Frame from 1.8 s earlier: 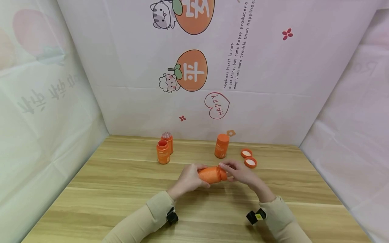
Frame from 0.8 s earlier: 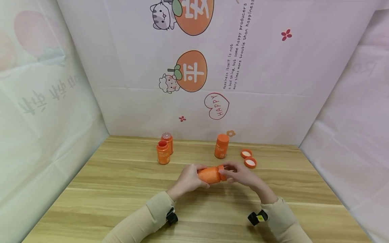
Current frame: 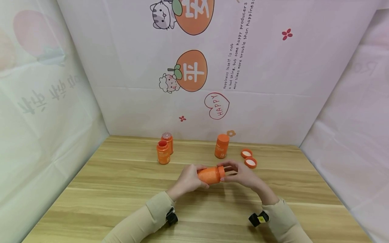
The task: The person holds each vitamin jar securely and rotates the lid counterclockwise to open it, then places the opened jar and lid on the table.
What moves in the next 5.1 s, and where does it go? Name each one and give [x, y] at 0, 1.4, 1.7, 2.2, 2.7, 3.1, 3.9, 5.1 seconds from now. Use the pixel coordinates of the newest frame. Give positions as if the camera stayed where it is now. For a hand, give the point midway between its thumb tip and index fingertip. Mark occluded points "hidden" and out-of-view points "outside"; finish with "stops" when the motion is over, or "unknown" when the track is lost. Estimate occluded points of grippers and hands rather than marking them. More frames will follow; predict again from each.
orange vitamin jar: [208, 176] [207, 174] [205, 171] [199, 168] [192, 165] [187, 165] [180, 165] [167, 164]
orange jar lid: [222, 173] [224, 170] [226, 169] [229, 171] [233, 171] [237, 173] [244, 177] [250, 176]
left hand: [213, 179] [212, 177] [209, 176] [203, 172] [196, 169] [192, 168] [185, 166] [172, 165]
right hand: [223, 172] [225, 170] [228, 169] [231, 170] [236, 169] [239, 171] [245, 176] [252, 176]

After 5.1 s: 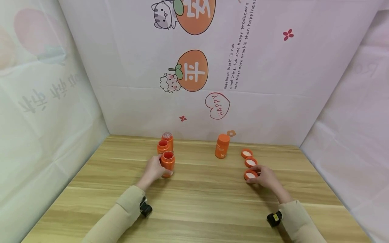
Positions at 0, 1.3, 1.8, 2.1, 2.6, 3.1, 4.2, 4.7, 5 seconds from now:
orange vitamin jar: [168, 164] [162, 163] stops
left hand: [172, 165] [167, 165] [165, 163] [165, 163] [164, 162] [164, 162] [160, 173] [170, 178] [177, 180]
right hand: [252, 176] [258, 175] [259, 173] [260, 173] [260, 173] [261, 173] [262, 181] [257, 186] [252, 185]

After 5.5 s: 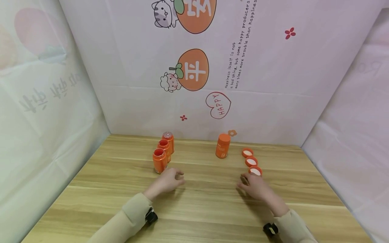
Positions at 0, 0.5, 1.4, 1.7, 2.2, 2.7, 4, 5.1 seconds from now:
orange vitamin jar: [222, 148] [222, 148] [222, 148] [222, 148] [222, 148] [222, 148] [223, 149] [214, 155]
orange jar lid: [224, 138] [224, 138] [224, 138] [224, 138] [224, 138] [224, 138] [225, 139] [218, 145]
left hand: [188, 178] [203, 173] [212, 163] [215, 159] [218, 155] [221, 151] [227, 147] [219, 154]
right hand: [243, 180] [238, 175] [235, 170] stops

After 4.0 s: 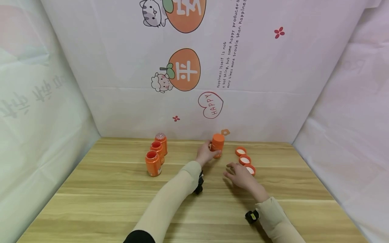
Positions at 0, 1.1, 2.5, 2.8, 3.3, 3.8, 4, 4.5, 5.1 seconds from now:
orange vitamin jar: [217, 148] [208, 156] [201, 164] [200, 167] [200, 170] [201, 174] [202, 175] [201, 179] [200, 180]
orange jar lid: [218, 138] [212, 145] [207, 153] [208, 157] [209, 163] [213, 168] [214, 170] [213, 175] [213, 177]
left hand: [221, 147] [213, 154] [206, 163] [206, 165] [206, 171] [207, 176] [208, 177] [208, 180] [208, 182]
right hand: [229, 169] [228, 168] [224, 164] [222, 163] [221, 161] [218, 163] [216, 163] [212, 167] [212, 169]

